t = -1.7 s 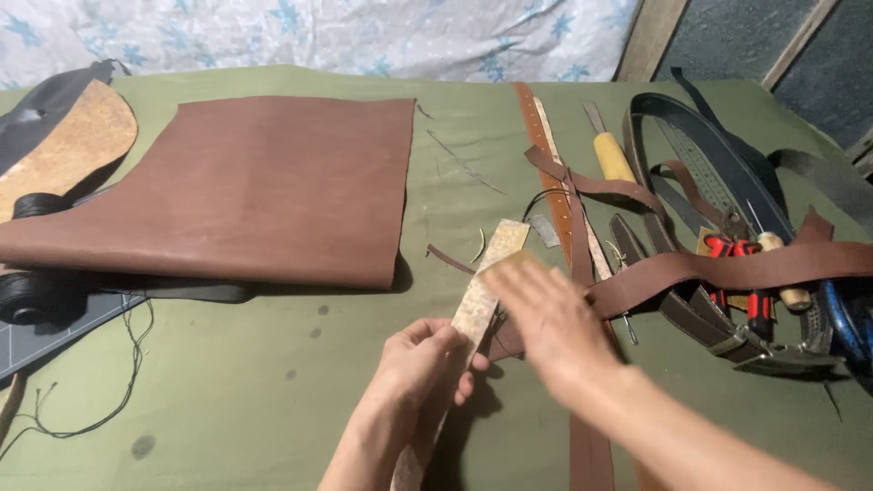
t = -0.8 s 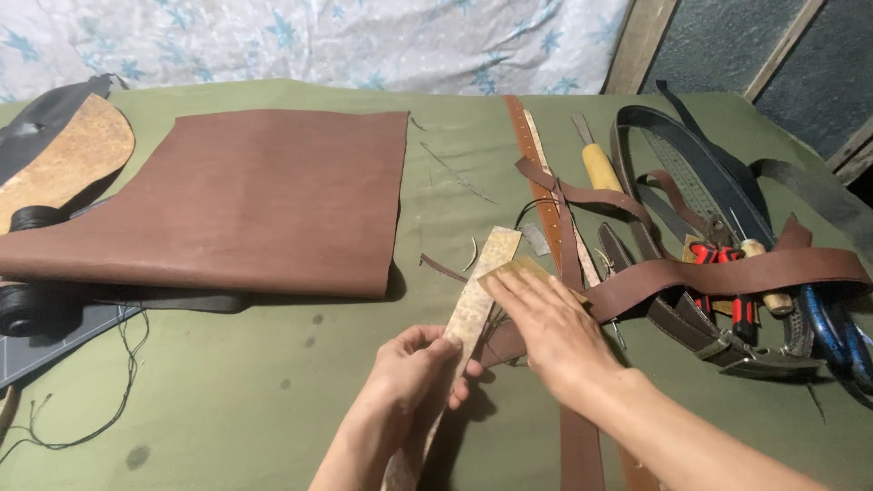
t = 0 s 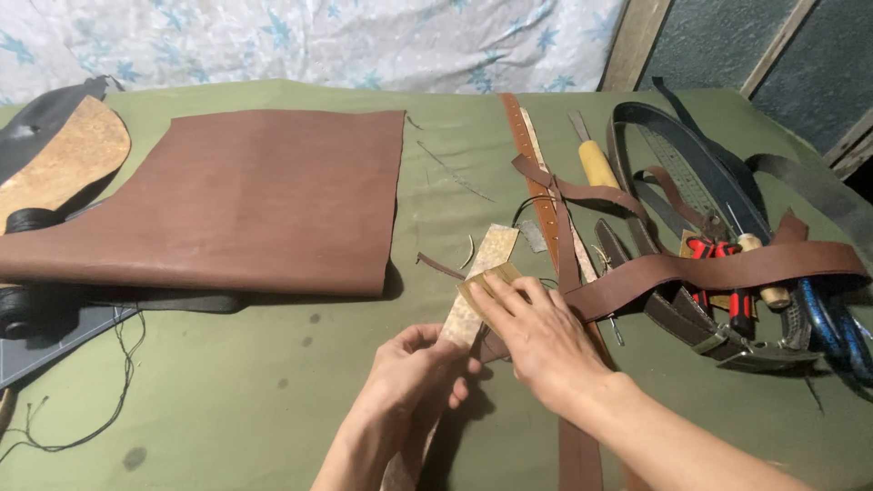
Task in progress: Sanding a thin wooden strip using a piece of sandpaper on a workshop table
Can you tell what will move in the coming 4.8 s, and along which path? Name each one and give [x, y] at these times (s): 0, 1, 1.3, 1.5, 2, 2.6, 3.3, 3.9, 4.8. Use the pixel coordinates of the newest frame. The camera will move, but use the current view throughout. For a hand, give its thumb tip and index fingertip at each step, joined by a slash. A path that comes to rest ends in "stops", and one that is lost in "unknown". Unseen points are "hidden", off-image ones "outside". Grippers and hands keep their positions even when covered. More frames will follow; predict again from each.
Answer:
thin pale mottled strip: [457, 334] [454, 336] [450, 340] [449, 339] [464, 327] [459, 331] [465, 331] [449, 340] [451, 356]
piece of sandpaper: [494, 289] [483, 294] [476, 302] [475, 302] [491, 291] [496, 291] [533, 276] [525, 332] [472, 323]
left hand: [463, 341]/[455, 339] [462, 345]/[459, 337] [464, 340]/[461, 340] [468, 339]/[458, 335] [459, 346]/[469, 343] [464, 335]/[464, 337] [471, 345]/[476, 323] [450, 327]/[463, 306] [466, 345]/[478, 342]
right hand: [539, 349]/[476, 284] [551, 347]/[445, 305] [534, 370]/[441, 311] [518, 364]/[440, 311] [530, 335]/[476, 280] [554, 344]/[456, 299] [544, 297]/[549, 240] [532, 323]/[523, 293] [534, 360]/[463, 309]

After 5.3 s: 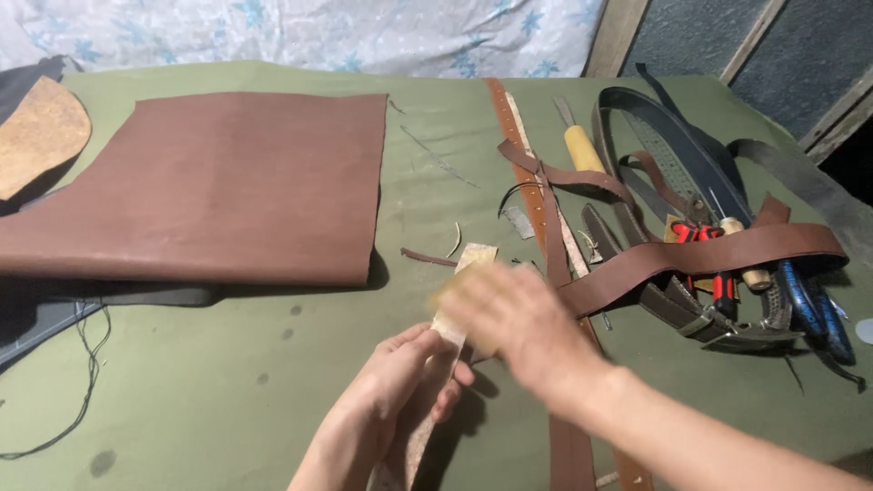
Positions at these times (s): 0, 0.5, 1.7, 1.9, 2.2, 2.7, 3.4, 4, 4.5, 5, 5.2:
piece of sandpaper: [473, 293] [496, 277] [497, 274] [463, 304] [462, 300] [483, 276] [462, 306] [459, 298] [493, 266] [449, 282] [472, 273]
left hand: [444, 354]/[462, 351] [444, 354]/[456, 348] [446, 348]/[462, 341] [444, 347]/[460, 340] [451, 340]/[465, 339] [447, 346]/[464, 339] [446, 342]/[465, 337] [445, 347]/[456, 340] [447, 344]/[451, 354] [464, 343]/[467, 340] [454, 353]/[466, 315]
right hand: [494, 322]/[441, 299] [556, 317]/[457, 278] [551, 320]/[466, 271] [541, 334]/[436, 306] [546, 330]/[431, 303] [533, 321]/[450, 283] [537, 369]/[434, 314] [534, 362]/[425, 308] [540, 332]/[460, 271] [475, 356]/[415, 297] [539, 324]/[456, 271]

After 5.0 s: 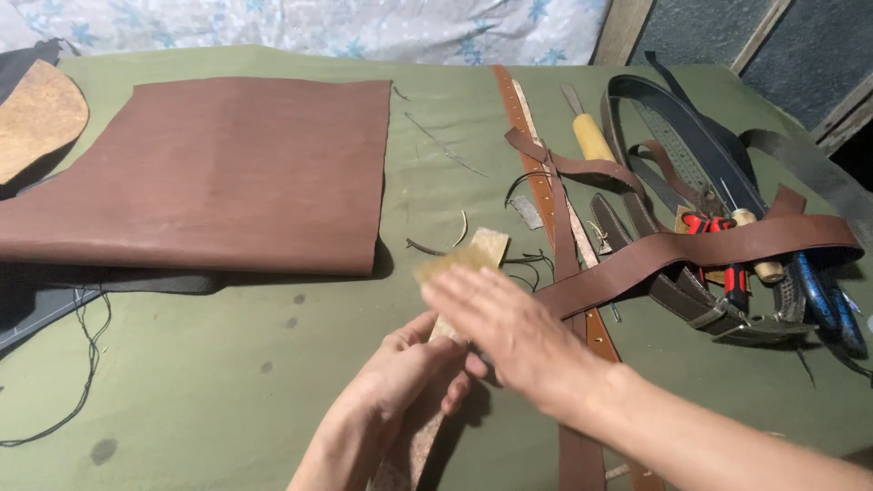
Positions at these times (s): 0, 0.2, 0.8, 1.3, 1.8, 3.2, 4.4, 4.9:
piece of sandpaper: [456, 274] [479, 265] [481, 266] [460, 295] [490, 259] [470, 284] [462, 272] [483, 247]
left hand: [471, 336]/[473, 333] [460, 345]/[472, 307] [462, 347]/[472, 310] [461, 353]/[476, 309] [460, 342]/[475, 319] [462, 337]/[468, 311] [452, 325]/[474, 305] [455, 323]/[471, 309]
right hand: [481, 349]/[421, 288] [546, 317]/[462, 263] [551, 328]/[465, 267] [550, 359]/[440, 303] [555, 318]/[473, 261] [562, 333]/[453, 289] [546, 326]/[442, 282] [548, 297]/[464, 251]

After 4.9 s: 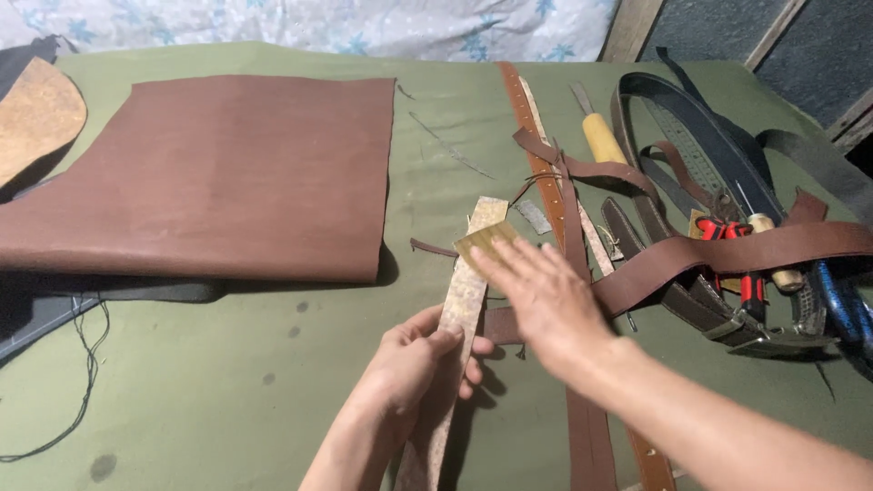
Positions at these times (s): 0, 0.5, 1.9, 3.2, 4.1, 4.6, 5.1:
thin pale mottled strip: [454, 334] [458, 335] [445, 334] [440, 335] [436, 335] [436, 342] [432, 355]
piece of sandpaper: [490, 251] [459, 280] [472, 265] [464, 273] [448, 288] [447, 295] [436, 317]
left hand: [461, 329]/[477, 314] [456, 331]/[455, 308] [457, 353]/[470, 335] [442, 371]/[465, 352] [441, 365]/[463, 348] [444, 377]/[469, 347] [437, 393]/[461, 352]
right hand: [556, 302]/[471, 255] [549, 336]/[442, 293] [553, 312]/[456, 270] [545, 320]/[445, 279] [466, 331]/[430, 313] [495, 334]/[429, 303] [543, 354]/[418, 334]

